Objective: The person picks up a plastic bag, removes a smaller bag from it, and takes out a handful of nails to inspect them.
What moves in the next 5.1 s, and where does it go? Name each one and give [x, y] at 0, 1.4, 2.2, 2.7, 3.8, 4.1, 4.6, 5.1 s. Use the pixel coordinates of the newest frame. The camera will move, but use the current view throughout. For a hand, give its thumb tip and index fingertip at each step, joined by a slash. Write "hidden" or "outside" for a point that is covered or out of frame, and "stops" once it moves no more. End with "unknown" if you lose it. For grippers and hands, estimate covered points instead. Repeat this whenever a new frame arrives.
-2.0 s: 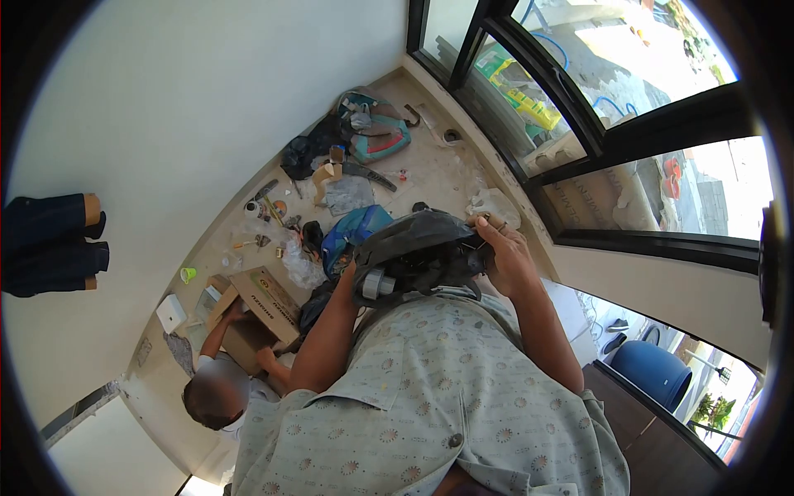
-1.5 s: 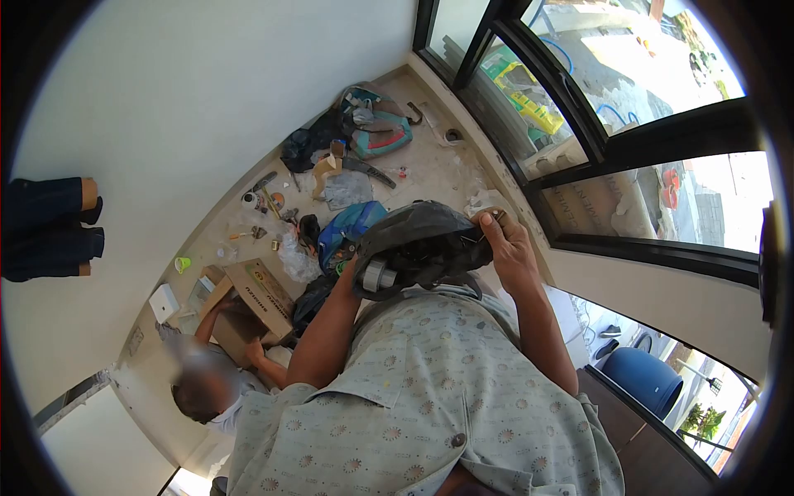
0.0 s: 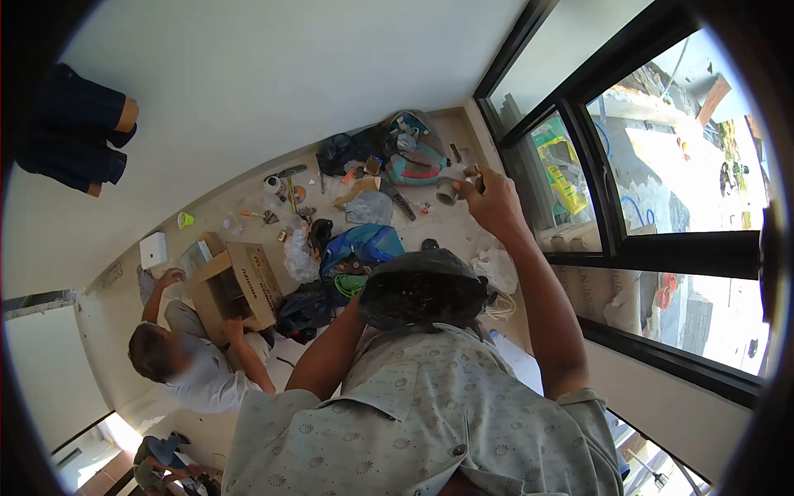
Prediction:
black plastic bag: [422, 289] [480, 413] outside [544, 489] [655, 423] [661, 392] [667, 356] [674, 337]
left hand: [399, 277]/[417, 266] [484, 396]/[491, 398] [522, 493]/[522, 495] [557, 480]/[553, 482] [656, 418]/[658, 416] [662, 390]/[664, 382] [665, 362]/[665, 349] [667, 340]/[668, 329]
right hand: [458, 184]/[470, 172] [521, 478]/[520, 472] outside outside/[555, 492] [659, 430]/[661, 426] [679, 400]/[680, 397] [680, 371]/[682, 366] [680, 359]/[678, 356]

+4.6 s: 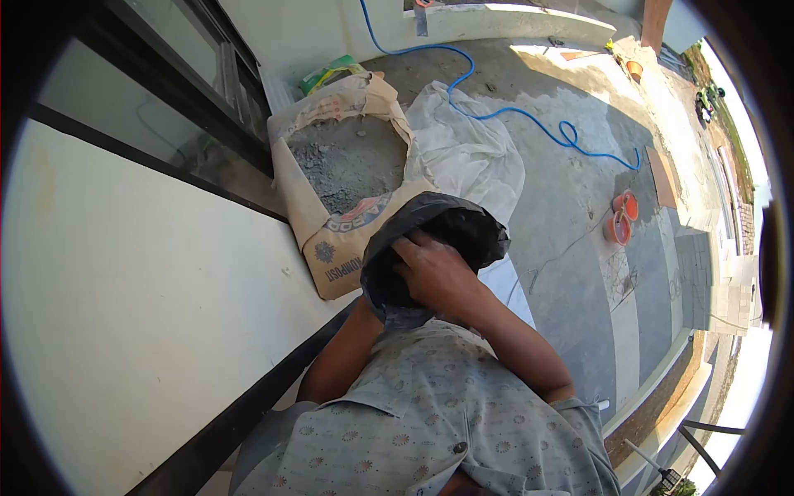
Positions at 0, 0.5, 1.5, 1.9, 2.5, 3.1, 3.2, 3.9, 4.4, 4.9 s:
black plastic bag: [432, 248] [406, 196] [374, 186] [368, 192] [373, 217] [378, 209] [382, 213] [403, 208] [392, 221] [397, 226]
left hand: [420, 261]/[411, 231] [410, 211]/[396, 186] [383, 209]/[375, 189] [355, 207]/[369, 189] [374, 218]/[369, 196] [332, 186]/[302, 191] [353, 189]/[316, 188] [357, 208]/[355, 194] [362, 237]/[353, 220] [362, 236]/[351, 217]
right hand: [401, 260]/[397, 244] [450, 242]/[437, 234] [387, 206]/[367, 180] [380, 235]/[351, 216] [397, 175]/[387, 163] [411, 200]/[401, 187] [411, 206]/[401, 194] [441, 189]/[435, 177] [394, 225]/[381, 210] [386, 240]/[374, 237]

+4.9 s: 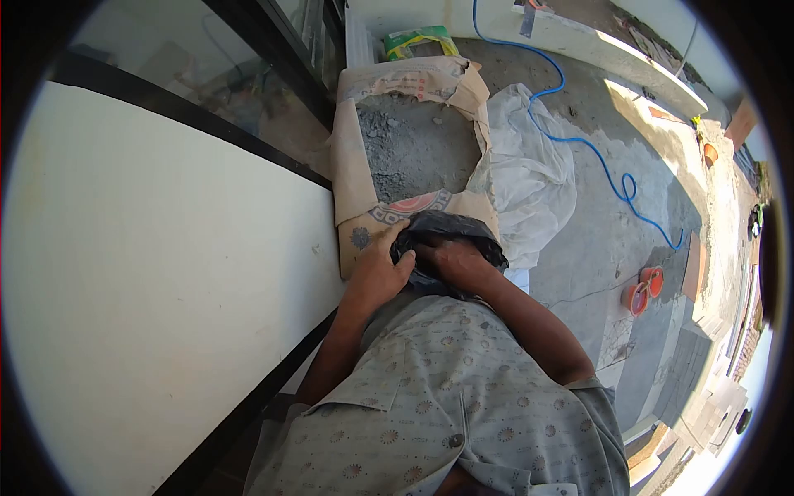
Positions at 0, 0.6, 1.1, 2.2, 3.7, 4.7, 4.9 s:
handful of metal nails: hidden hidden [450, 242] [457, 240] [440, 212] [449, 218] [455, 223]
left hand: [410, 252]/[405, 225] [429, 254]/[426, 234] [441, 242]/[443, 244] [442, 243]/[448, 235] [440, 215]/[447, 222] [451, 222]/[462, 218] [458, 229]/[468, 226]
right hand: [430, 257]/[420, 248] [456, 245]/[452, 236] [461, 233]/[457, 229] [479, 222]/[473, 222] [453, 264]/[449, 258] [480, 242]/[472, 241] [473, 243]/[467, 240]

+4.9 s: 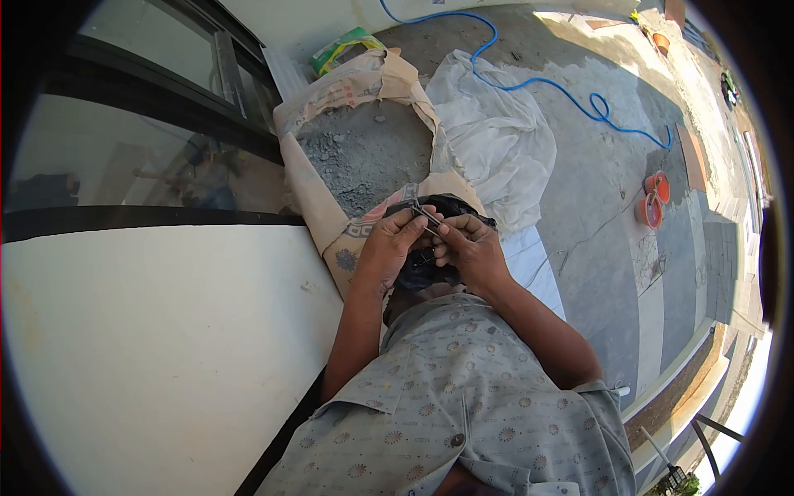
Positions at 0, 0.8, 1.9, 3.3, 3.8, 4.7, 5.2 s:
handful of metal nails: [418, 212] [400, 217] [412, 209] [401, 218] stops
left hand: [422, 217]/[433, 210] [396, 211]/[407, 213] [414, 213]/[423, 211] [403, 204]/[412, 213] [396, 204]/[409, 205] [392, 204]/[405, 211] [395, 201]/[412, 206]
right hand: [444, 225]/[439, 224] [432, 252]/[429, 250] [442, 224]/[438, 229] [446, 232]/[448, 236] [455, 215]/[453, 216] [428, 248]/[428, 245] [429, 228]/[422, 233]

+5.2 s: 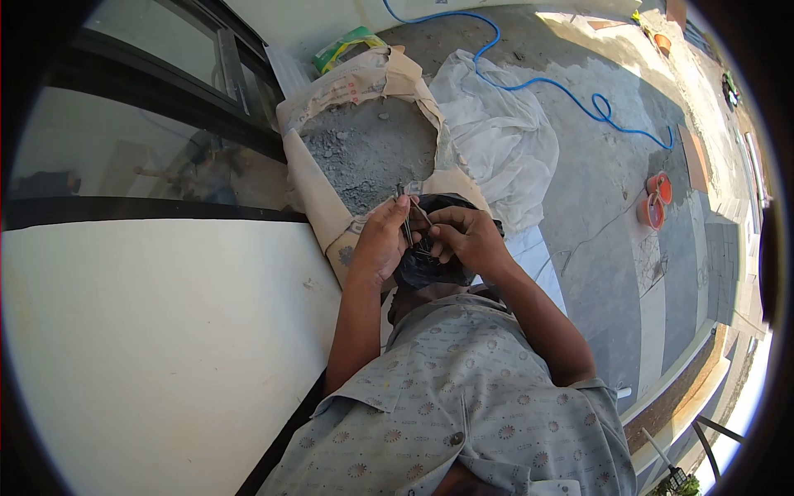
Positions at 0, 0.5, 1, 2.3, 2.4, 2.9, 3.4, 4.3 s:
handful of metal nails: [407, 213] [395, 212] [393, 217] [391, 215] [394, 216] [392, 215] [398, 214] [384, 202]
left hand: [401, 197]/[418, 202] [388, 192]/[403, 197] [386, 195]/[397, 198] [387, 195]/[396, 193] [390, 195]/[400, 195] [390, 196]/[399, 196] [397, 194]/[407, 195] [391, 201]/[398, 200]
right hand: [435, 224]/[428, 229] [427, 241]/[425, 235] [439, 245]/[434, 239] [438, 258]/[441, 256] [440, 261]/[443, 260] [448, 244]/[447, 245] [422, 231]/[421, 228] [420, 240]/[420, 236]

